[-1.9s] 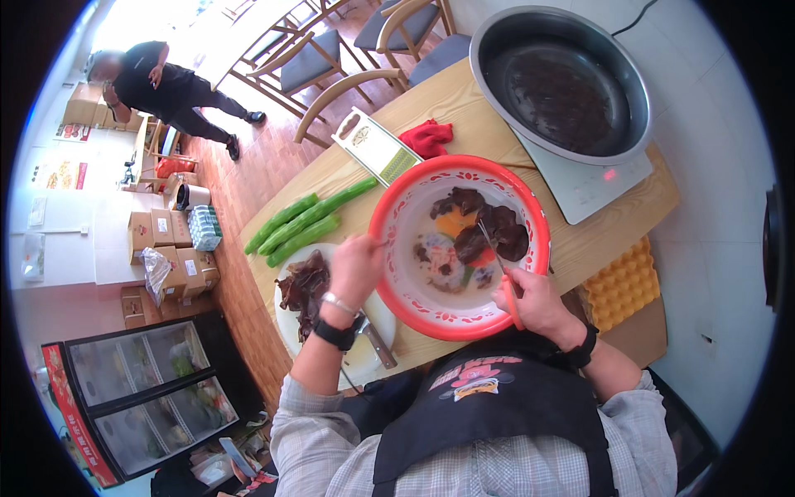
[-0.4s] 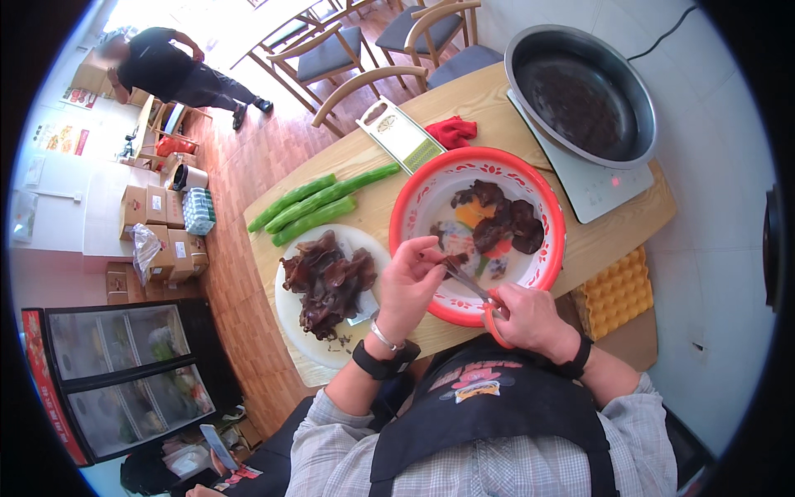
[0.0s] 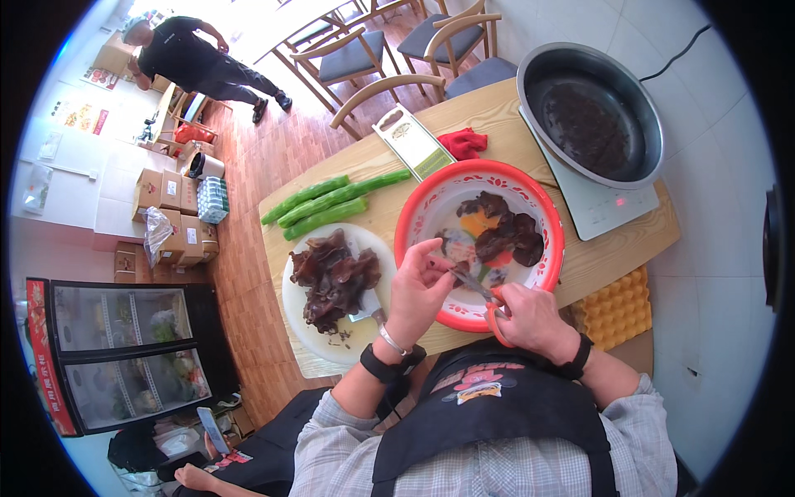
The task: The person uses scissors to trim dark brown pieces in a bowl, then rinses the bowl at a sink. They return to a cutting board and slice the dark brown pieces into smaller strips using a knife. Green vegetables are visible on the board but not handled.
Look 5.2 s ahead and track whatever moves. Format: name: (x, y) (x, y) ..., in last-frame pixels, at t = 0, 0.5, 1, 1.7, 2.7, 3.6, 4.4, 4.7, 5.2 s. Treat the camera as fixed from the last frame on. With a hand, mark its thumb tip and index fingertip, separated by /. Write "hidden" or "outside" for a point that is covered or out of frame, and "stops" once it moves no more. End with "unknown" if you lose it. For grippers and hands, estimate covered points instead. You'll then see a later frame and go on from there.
orange-handled scissors: (488, 298) (515, 284) (539, 278) (533, 284) (531, 266) (533, 268) (520, 277) stops
small dark wood ear mushroom piece: (460, 267) (418, 266) hidden hidden hidden hidden hidden hidden hidden
dark brown wood ear mushroom piece: (494, 241) (494, 241) (494, 241) (475, 248) (369, 251) hidden hidden hidden hidden
dark brown wood ear mushroom piece: (488, 204) (488, 204) (488, 204) (488, 204) (488, 204) (487, 224) (476, 243) (496, 265) (498, 267)
left hand: (448, 276)/(437, 242) (412, 267)/(405, 252) (458, 258)/(460, 249) (460, 251)/(468, 241) (361, 264)/(361, 246) (482, 236)/(484, 228) (464, 236)/(476, 231) (486, 257)/(494, 252) (494, 258)/(501, 255)
right hand: (494, 308)/(500, 298) (512, 303)/(521, 297) (532, 296)/(537, 289) (534, 296)/(540, 295) (528, 284)/(539, 280) (531, 282)/(541, 284) (523, 292)/(533, 291) (530, 286)/(537, 277) (524, 289)/(532, 279)

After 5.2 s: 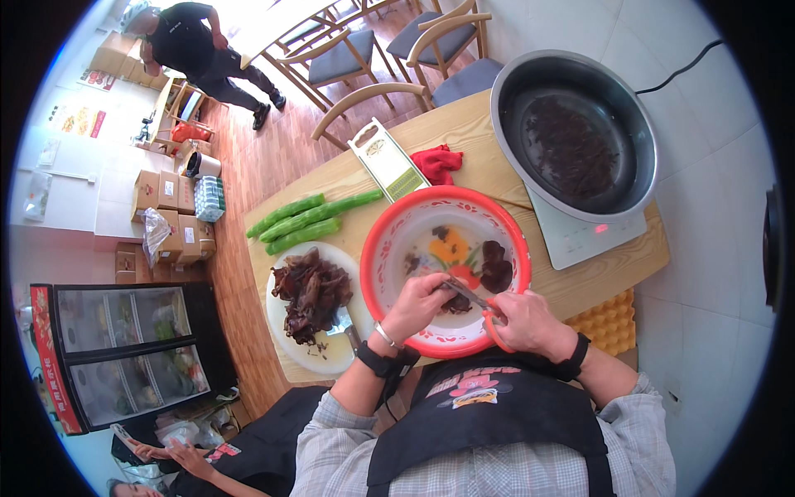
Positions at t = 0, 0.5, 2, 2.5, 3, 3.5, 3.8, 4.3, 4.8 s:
orange-handled scissors: (483, 306) (490, 304) (491, 304) (477, 323) (479, 314) (482, 312) (475, 313) stops
dark brown wood ear mushroom piece: (456, 301) (404, 296) hidden hidden hidden hidden hidden hidden hidden
large dark wood ear mushroom piece: (496, 268) (496, 268) (446, 283) (432, 296) (437, 301) (437, 298) (433, 296) (437, 313) (436, 314)
left hand: (455, 289)/(465, 285) (400, 289)/(410, 278) (423, 287)/(438, 275) (410, 293)/(422, 296) (416, 303)/(429, 306) (416, 296)/(419, 281) (436, 307)/(436, 284) (436, 310)/(444, 307) (436, 309)/(445, 307)
right hand: (486, 320)/(496, 309) (478, 315)/(487, 310) (483, 322)/(495, 317) (473, 341)/(489, 333) (484, 327)/(492, 318) (484, 322)/(496, 314) (480, 325)/(488, 313) (475, 331)/(484, 312) (475, 331)/(486, 316)

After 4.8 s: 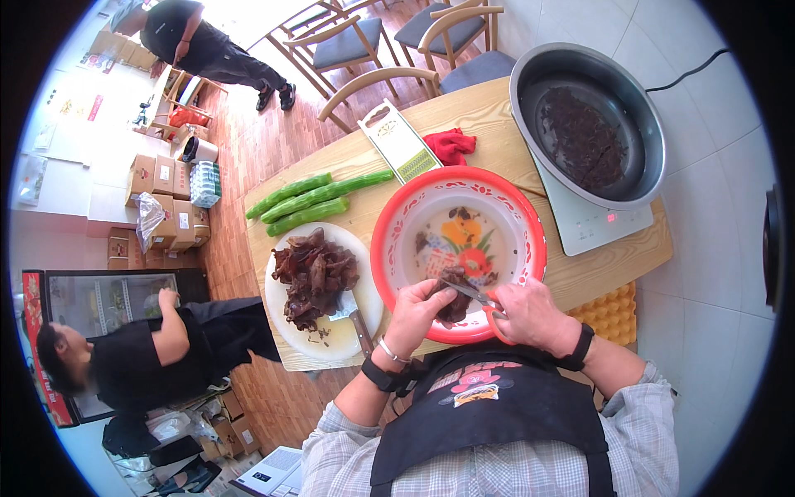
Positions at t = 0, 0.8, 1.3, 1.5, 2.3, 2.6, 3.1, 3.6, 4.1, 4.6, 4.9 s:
orange-handled scissors: (486, 301) (509, 281) (523, 274) (522, 272) (500, 297) (497, 295) (498, 305) (516, 306) (499, 301) (520, 315) (522, 317)
large dark wood ear mushroom piece: (452, 296) (324, 264) (363, 297) stops
tiny dark wood ear mushroom bit: hidden hidden (491, 276) (492, 276) (465, 256) (463, 257) (445, 262) hidden hidden hidden hidden
left hand: (451, 291)/(459, 290) (328, 277)/(323, 271) (456, 290)/(462, 280) (478, 294)/(479, 288) (460, 258)/(467, 246) (459, 263)/(451, 252) (439, 268)/(435, 252) (465, 246)/(473, 228) (486, 278)/(505, 284) (432, 284)/(424, 262) (415, 321)/(422, 335)
right hand: (488, 316)/(499, 301) (500, 295)/(510, 291) (509, 289)/(515, 285) (509, 289)/(514, 284) (496, 315)/(505, 312) (498, 308)/(508, 307) (497, 320)/(508, 319) (506, 321)/(511, 320) (505, 319)/(482, 325) (528, 331)/(516, 335) (523, 328)/(513, 331)

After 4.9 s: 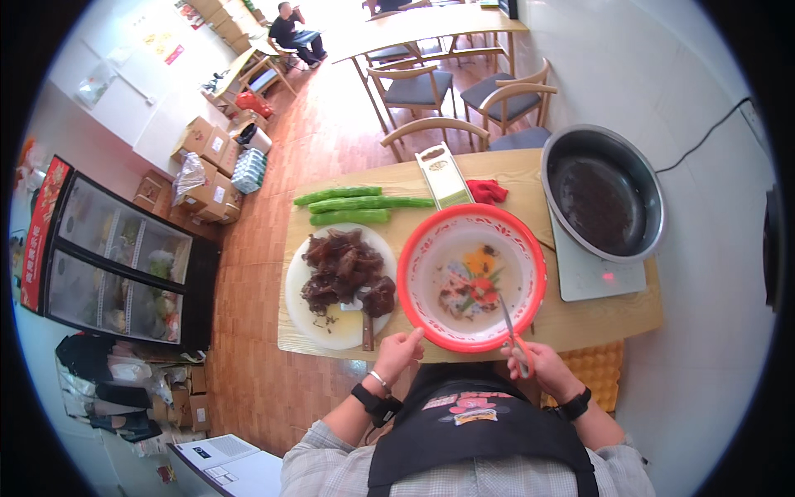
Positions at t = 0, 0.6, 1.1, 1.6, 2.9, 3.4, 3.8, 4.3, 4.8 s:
red-rimmed floral basin: (471, 277) (477, 280) (413, 283) (292, 318) (257, 399) (226, 409) (212, 407) (199, 403) (200, 402)
orange-handled scissors: (515, 340) (501, 372) (450, 371) (457, 345) (313, 371) (186, 357) (173, 362) (183, 298) (214, 378)
left hand: (420, 329)/(421, 345) (445, 327)/(448, 319) (379, 333)/(382, 324) (286, 380)/(283, 366) (292, 441)/(297, 436) (267, 446)/(265, 444) (256, 445)/(252, 440) (234, 426)/(234, 422) (230, 433)/(231, 431)
right hand: (515, 349)/(504, 354) (496, 384)/(488, 385) (443, 388)/(438, 383) (451, 355)/(449, 361) (312, 385)/(333, 383) (190, 370)/(204, 369) (171, 365)/(185, 366) (179, 296)/(189, 304) (212, 383)/(224, 381)

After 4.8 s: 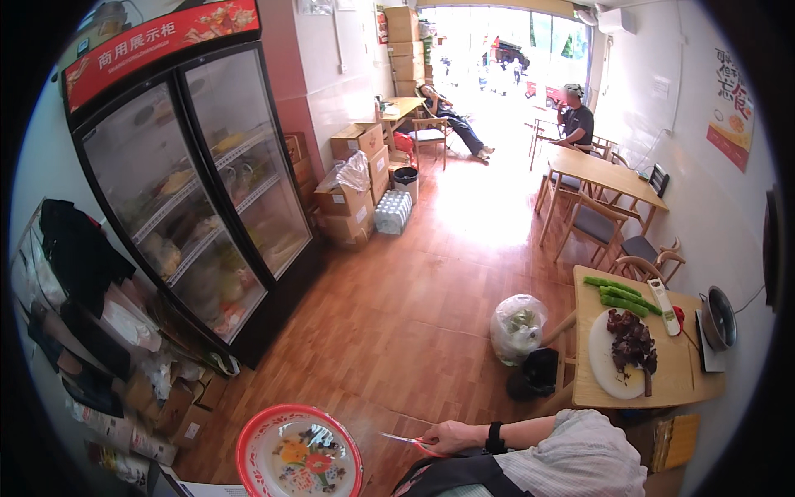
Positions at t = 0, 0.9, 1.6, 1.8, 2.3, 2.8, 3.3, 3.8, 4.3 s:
red-rimmed floral basin: (299, 460) (258, 462) (177, 427) (154, 428) (130, 456) (112, 485) hidden hidden hidden
orange-handled scissors: (416, 442) (333, 352) (245, 358) (209, 357) (130, 399) (104, 438) hidden hidden hidden
left hand: outside outside/(286, 495) (199, 454)/(196, 453) (174, 449)/(172, 450) (147, 466)/(146, 468) (123, 491)/(125, 496) unknown
right hand: (418, 449)/(429, 448) (334, 357)/(350, 361) (250, 363)/(257, 364) (212, 359)/(223, 361) (140, 401)/(144, 399) (113, 441)/(118, 441) unknown

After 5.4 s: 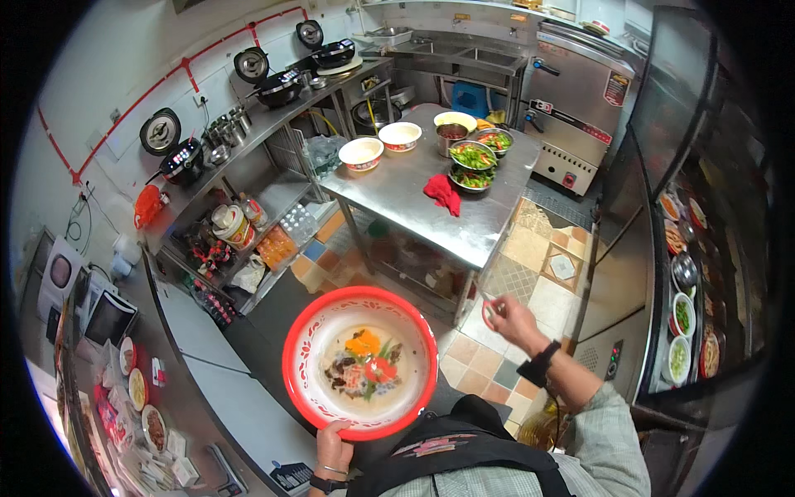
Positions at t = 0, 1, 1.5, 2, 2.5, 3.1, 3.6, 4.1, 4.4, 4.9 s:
red-rimmed floral basin: (360, 363) (371, 270) (426, 293) (464, 340) (516, 375) (543, 407) (540, 408) (544, 425) (552, 460) (566, 496)
orange-handled scissors: (489, 306) (404, 180) (404, 180) (404, 180) (404, 180) (404, 180) (404, 180) hidden hidden hidden
handful of dark mushroom trimmings: hidden (396, 267) (416, 284) (493, 339) (502, 401) (561, 429) (514, 429) (511, 443) outside outside
left hand: (347, 423)/(342, 407) (349, 322)/(346, 308) (380, 328)/(386, 314) (409, 369)/(416, 357) (461, 389)/(469, 380) (493, 397)/(502, 395) (490, 395)/(499, 394) (497, 409)/(506, 404) (509, 448)/(520, 441) (529, 486)/(540, 479)
right hand: (490, 316)/(496, 305) (408, 270)/(392, 257) (413, 297)/(418, 276) (491, 353)/(492, 342) (491, 418)/(497, 410) (563, 423)/(559, 431) (507, 432)/(513, 430) (503, 447)/(502, 445) outside outside

